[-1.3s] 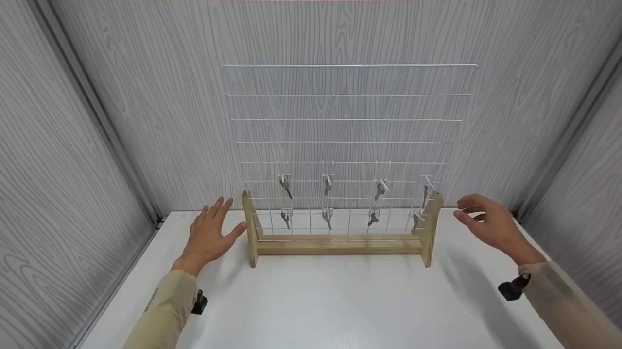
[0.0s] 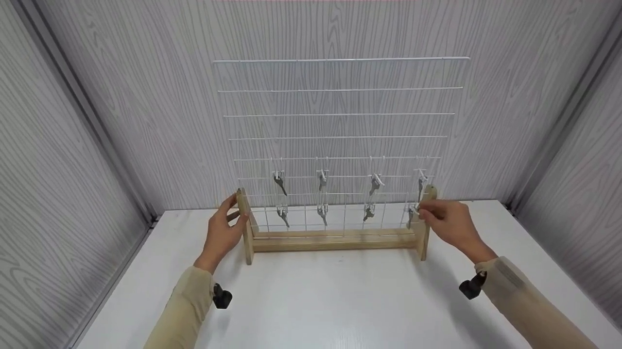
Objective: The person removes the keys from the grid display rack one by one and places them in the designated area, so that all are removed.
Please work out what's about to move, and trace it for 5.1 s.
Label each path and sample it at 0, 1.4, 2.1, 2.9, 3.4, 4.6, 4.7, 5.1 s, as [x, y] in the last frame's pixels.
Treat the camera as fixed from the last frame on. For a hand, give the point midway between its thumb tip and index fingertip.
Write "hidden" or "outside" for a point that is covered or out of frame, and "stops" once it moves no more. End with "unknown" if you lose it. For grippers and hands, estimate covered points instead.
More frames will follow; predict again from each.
silver key: [412, 215] [412, 217] [416, 219] [407, 227] [386, 233] [348, 259] [345, 261] [338, 264]
left hand: [238, 198] [240, 195] [241, 195] [241, 196] [240, 200] [243, 217] [244, 219] [243, 226]
right hand: [415, 206] [410, 205] [414, 207] [405, 215] [384, 222] [347, 244] [344, 245] [335, 248]

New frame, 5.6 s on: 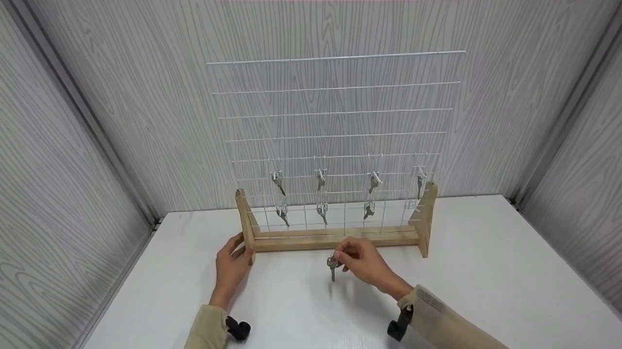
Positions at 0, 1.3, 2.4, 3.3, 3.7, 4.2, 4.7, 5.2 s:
silver key: [332, 267] [317, 280] stops
right hand: [330, 251] [315, 263] [316, 263] [357, 221] [369, 207] [369, 198] stops

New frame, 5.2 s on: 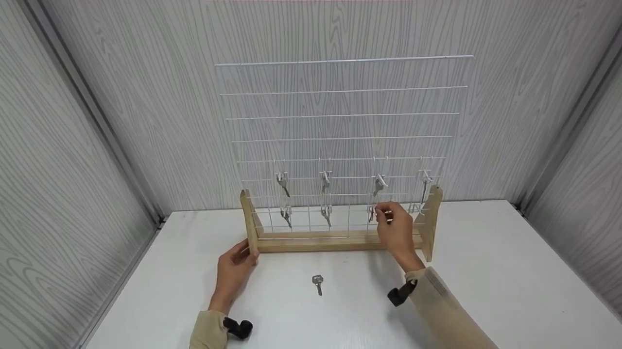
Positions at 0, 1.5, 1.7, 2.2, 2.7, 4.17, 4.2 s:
silver key: [371, 213] [370, 233] [366, 236] [351, 246] [340, 260] [329, 282] [329, 282]
right hand: [373, 205] [371, 221] [366, 224] [352, 234] [339, 246] [328, 269] [328, 269]

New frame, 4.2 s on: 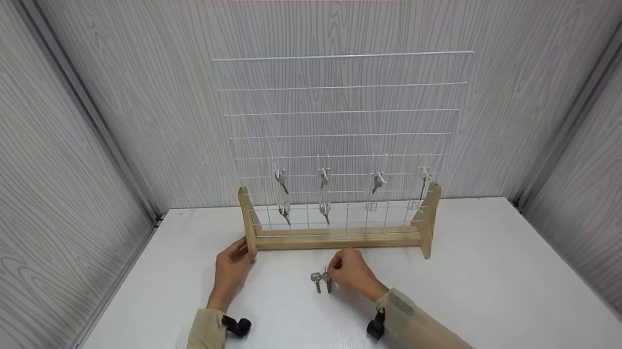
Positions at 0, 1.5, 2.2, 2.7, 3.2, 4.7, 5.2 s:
right hand: [326, 266] [327, 247] [325, 224] [324, 208] [323, 201] [323, 203] [324, 207]

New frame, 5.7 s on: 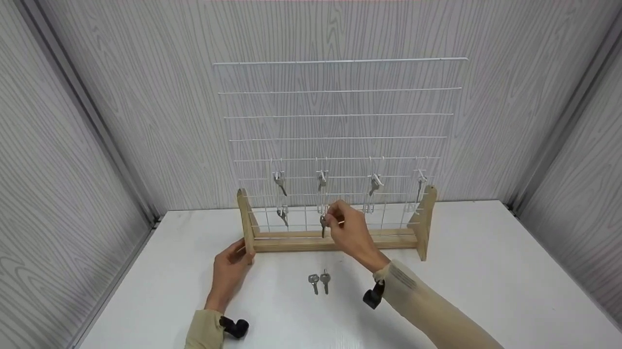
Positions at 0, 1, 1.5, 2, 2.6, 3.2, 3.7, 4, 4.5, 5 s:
silver key: [323, 225] [332, 241] [334, 249] [337, 262] [336, 272] [335, 279] stops
right hand: [322, 212] [329, 226] [332, 234] [335, 245] [334, 256] [333, 263] [332, 265] [331, 265] [329, 260] [321, 240]

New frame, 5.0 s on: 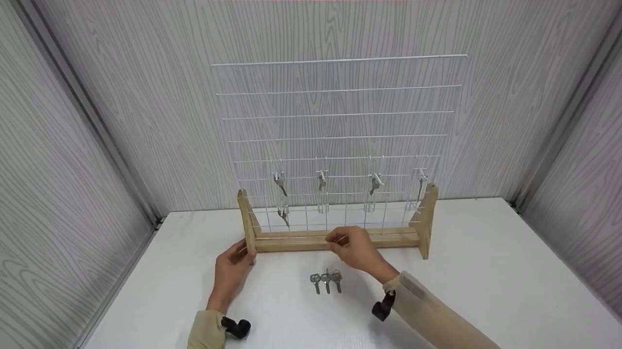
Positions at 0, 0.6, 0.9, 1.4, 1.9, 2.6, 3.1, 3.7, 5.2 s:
silver key: [283, 215] [283, 215] [283, 215] [283, 215] [282, 214] [281, 214] [284, 215] hidden [298, 234]
right hand: [322, 240] [295, 227] [285, 219] [279, 204] [280, 203] [279, 203] [280, 206] [282, 207] [298, 219]

